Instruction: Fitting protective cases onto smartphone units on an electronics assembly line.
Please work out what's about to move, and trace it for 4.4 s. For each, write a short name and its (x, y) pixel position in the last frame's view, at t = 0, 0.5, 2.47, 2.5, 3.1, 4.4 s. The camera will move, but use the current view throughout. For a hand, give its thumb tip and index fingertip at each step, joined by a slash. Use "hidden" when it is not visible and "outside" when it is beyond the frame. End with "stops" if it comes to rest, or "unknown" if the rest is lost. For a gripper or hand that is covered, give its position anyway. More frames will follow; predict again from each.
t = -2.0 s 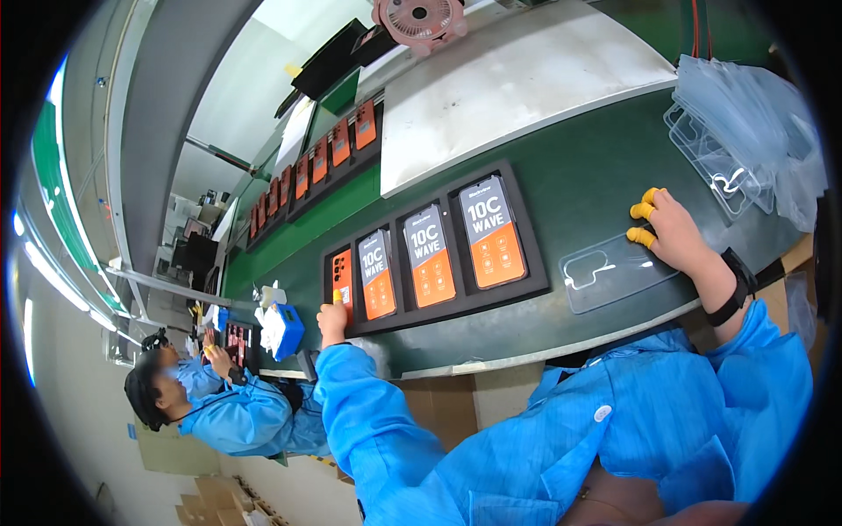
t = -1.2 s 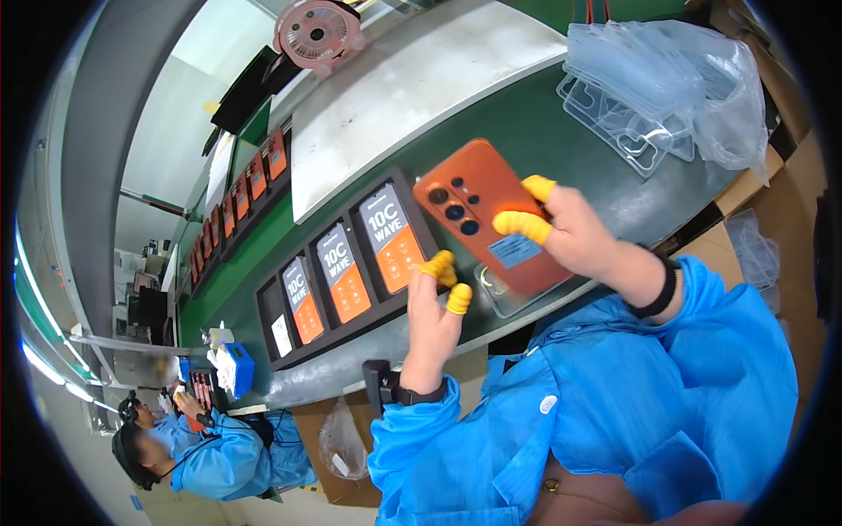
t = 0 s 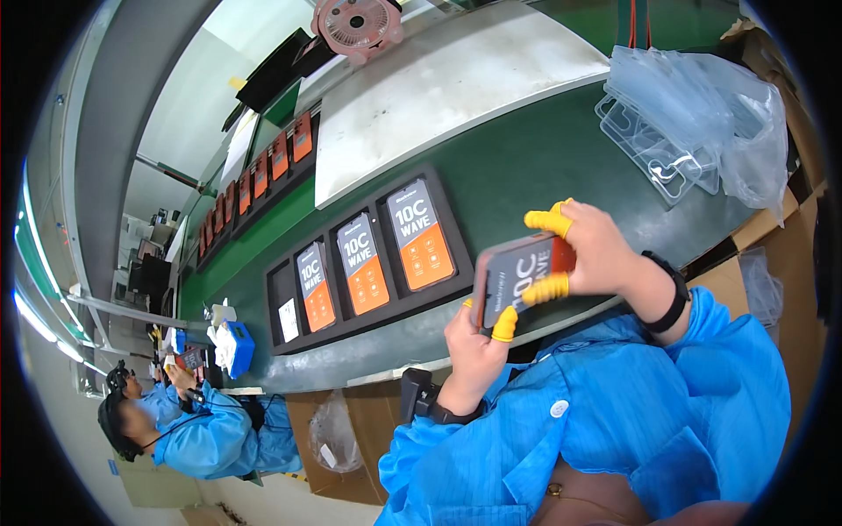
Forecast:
orange smartphone: (524, 276) (530, 256) (286, 301) (288, 301) (274, 278) (376, 136)
black foam phone tray: (362, 266) (362, 266) (362, 266) (362, 266) (361, 218) (453, 105)
left hand: (512, 307)/(496, 296) (556, 334)/(547, 295) (268, 311)/(272, 313) (266, 309)/(267, 312) (258, 307)/(266, 302) (306, 168)/(294, 169)
right hand: (540, 296)/(536, 222) (519, 286)/(517, 254) (521, 187)/(530, 171) (519, 190)/(527, 174) (503, 172)/(515, 132) (478, 253)/(471, 226)

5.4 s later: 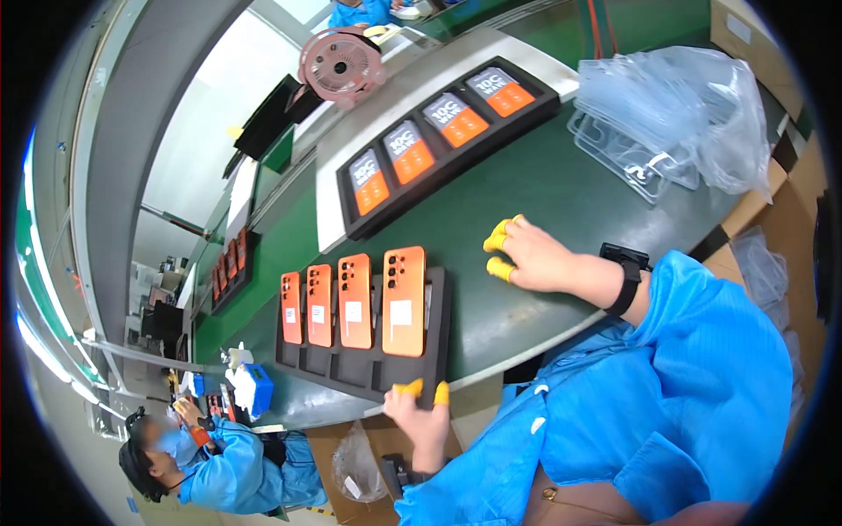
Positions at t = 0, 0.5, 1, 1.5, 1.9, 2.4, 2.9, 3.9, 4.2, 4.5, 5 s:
black foam phone tray: (362, 329) (390, 313) stops
orange smartphone: (404, 301) (435, 262) (431, 258) (421, 280) (543, 246) (590, 270) (569, 269) (544, 262) (539, 258) (424, 295) (443, 304)
orange smartphone: (355, 301) (379, 286) stops
orange smartphone: (320, 305) (338, 309) stops
orange smartphone: (291, 308) (307, 327) stops
clear phone case: (618, 160) (617, 163) (592, 233) (578, 260) (609, 246) (577, 255) (556, 272) (523, 264) (515, 265) hidden hidden
left hand: (443, 388)/(424, 386) (492, 343)/(472, 330) (436, 287)/(408, 282) (398, 290)/(396, 279) (518, 267)/(517, 252) (536, 319)/(520, 257) (564, 326)/(533, 281) (561, 335)/(554, 315) (530, 352)/(536, 347) (423, 334)/(432, 341) (427, 337)/(400, 344)
right hand: (495, 267)/(491, 248) (610, 197)/(611, 184) (629, 235)/(605, 220) (585, 300)/(582, 285) (548, 256)/(545, 243) (600, 303)/(582, 260) (577, 299)/(568, 223) (537, 282)/(530, 260) (544, 278)/(545, 236) (651, 119)/(660, 101) (663, 102)/(665, 87)

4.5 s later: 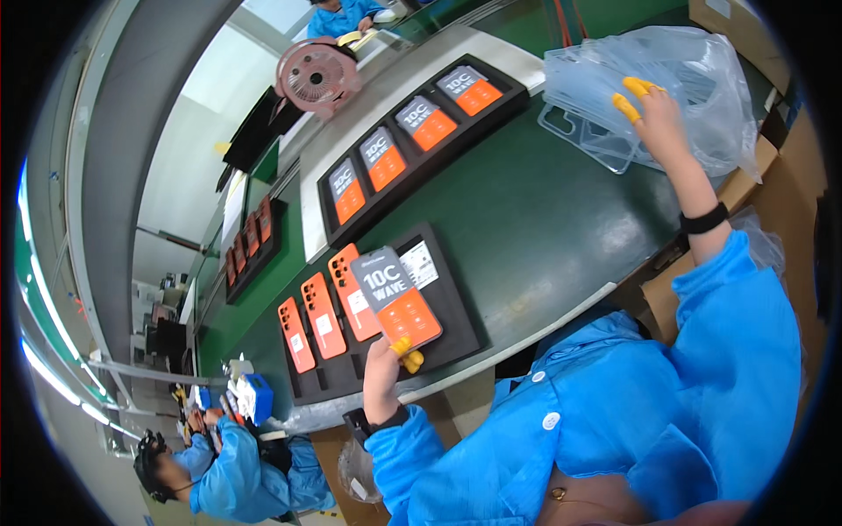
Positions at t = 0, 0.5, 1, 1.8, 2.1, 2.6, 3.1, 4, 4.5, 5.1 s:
orange smartphone: (396, 299) (415, 305) (414, 286) stops
orange smartphone: (353, 293) (353, 293) (353, 293) (354, 294) (434, 275) (531, 288) (526, 284) (494, 278) (383, 289) (357, 322)
clear phone case: hidden (612, 85) (556, 240) (522, 267) (528, 263) (528, 263) (519, 290) (487, 276) hidden hidden
left hand: (405, 335)/(415, 341) (410, 338)/(384, 345) (468, 339)/(439, 320) (339, 299)/(342, 290) (419, 295)/(416, 269) (492, 319)/(466, 261) (508, 333)/(459, 278) (442, 342)/(459, 293) (411, 341)/(417, 328) (362, 348)/(369, 351)
right hand: (619, 103)/(628, 83) (630, 83)/(632, 68) (556, 187)/(546, 175) (555, 296)/(545, 289) (505, 283)/(501, 237) (547, 286)/(536, 272) (555, 309)/(511, 241) (518, 295)/(522, 262) (534, 149)/(550, 102) (623, 75)/(635, 66)

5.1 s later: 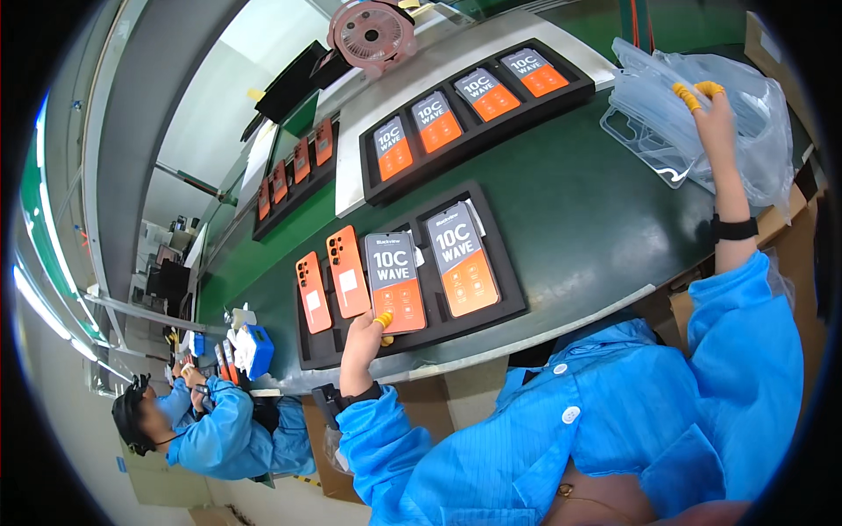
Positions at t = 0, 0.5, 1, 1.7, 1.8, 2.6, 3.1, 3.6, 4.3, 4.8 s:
orange smartphone: (347, 272) (349, 272) (337, 284) (400, 263) (413, 259) (432, 276) (428, 277) (442, 273) (599, 267) (571, 264)
clear phone case: (658, 76) (663, 106) (590, 220) (578, 221) (556, 233) (567, 129) (576, 110) (597, 252) (593, 247) (572, 264)
left hand: (387, 311)/(392, 316) (346, 297)/(332, 306) (329, 294)/(335, 290) (376, 301)/(385, 278) (387, 301)/(398, 277) (406, 315)/(414, 292) (404, 319)/(411, 296) (424, 313)/(432, 290) (560, 307)/(540, 239) (572, 331)/(506, 249)
right hand: (687, 93)/(698, 89) (685, 114)/(700, 106) (587, 234)/(582, 205) (631, 215)/(626, 213) (605, 250)/(595, 254) (637, 128)/(634, 116) (612, 131)/(599, 114) (577, 302)/(569, 289) (611, 287)/(601, 267) (589, 311)/(583, 218)

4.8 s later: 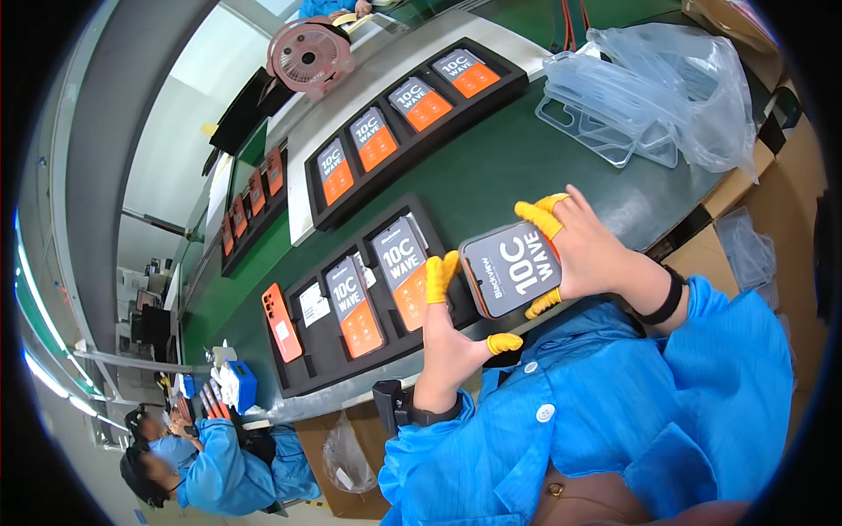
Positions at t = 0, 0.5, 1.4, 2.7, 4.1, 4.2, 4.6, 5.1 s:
orange smartphone: (516, 266) (497, 273) (298, 339) (318, 328) stops
orange smartphone: (282, 322) (282, 322) (282, 322) (269, 326) (540, 258) (544, 259) (518, 248) (502, 258)
clear phone case: (513, 267) (494, 270) hidden hidden hidden hidden hidden hidden
clear phone case: hidden hidden (575, 103) (529, 255) (537, 261) (541, 262) (515, 249) (499, 256)
left hand: (522, 335)/(440, 264) (482, 305)/(461, 295) (288, 378)/(294, 355) (261, 339)/(268, 336) (506, 306)/(480, 254) (508, 307)/(480, 254) (520, 309)/(463, 257) (491, 287)/(470, 283)
right hand: (542, 310)/(521, 217) (513, 304)/(509, 215) (595, 99)/(610, 63) (565, 223)/(556, 211) (577, 267)/(545, 223) (577, 267)/(542, 215) (560, 270)/(536, 197) (539, 276)/(511, 207)

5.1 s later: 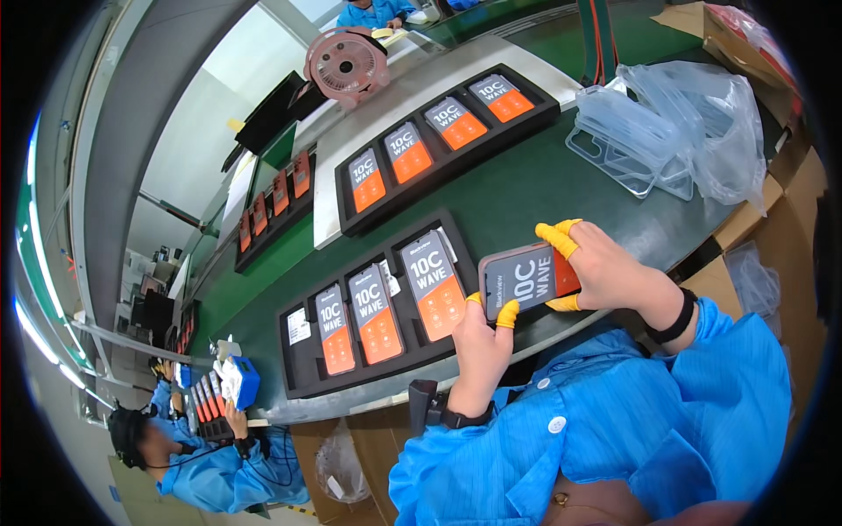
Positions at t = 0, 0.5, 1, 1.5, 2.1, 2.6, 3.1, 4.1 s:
black foam phone tray: (378, 312) (378, 312) (378, 312) (378, 312) (378, 312) (402, 279) (436, 141) (440, 131)
orange smartphone: (434, 285) (434, 285) (434, 285) (434, 285) (434, 285) (479, 229) (505, 93) (505, 80)
orange smartphone: (375, 313) (375, 313) (375, 313) (375, 313) (375, 313) (409, 278) (454, 122) (458, 107)
orange smartphone: (334, 330) (334, 330) (334, 330) (334, 330) (334, 330) (351, 307) (408, 151) (412, 134)
orange smartphone: (529, 277) (527, 280) (489, 260) (322, 317) (304, 345) (297, 336) (359, 183) (366, 167)
clear phone case: (528, 275) (521, 277) (481, 260) hidden hidden hidden hidden hidden
left hand: (517, 304)/(496, 298) (493, 307)/(479, 290) (521, 335)/(514, 306) (305, 361)/(308, 341) (272, 374)/(261, 379) (276, 370)/(279, 363) (337, 211)/(343, 208) (318, 194)/(311, 194)
right hand: (563, 297)/(544, 229) (565, 287)/(549, 217) (497, 309)/(489, 285) (523, 272)/(520, 226) (505, 290)/(512, 248) (521, 227)/(528, 195) (547, 84)/(544, 73) (478, 262)/(466, 224)

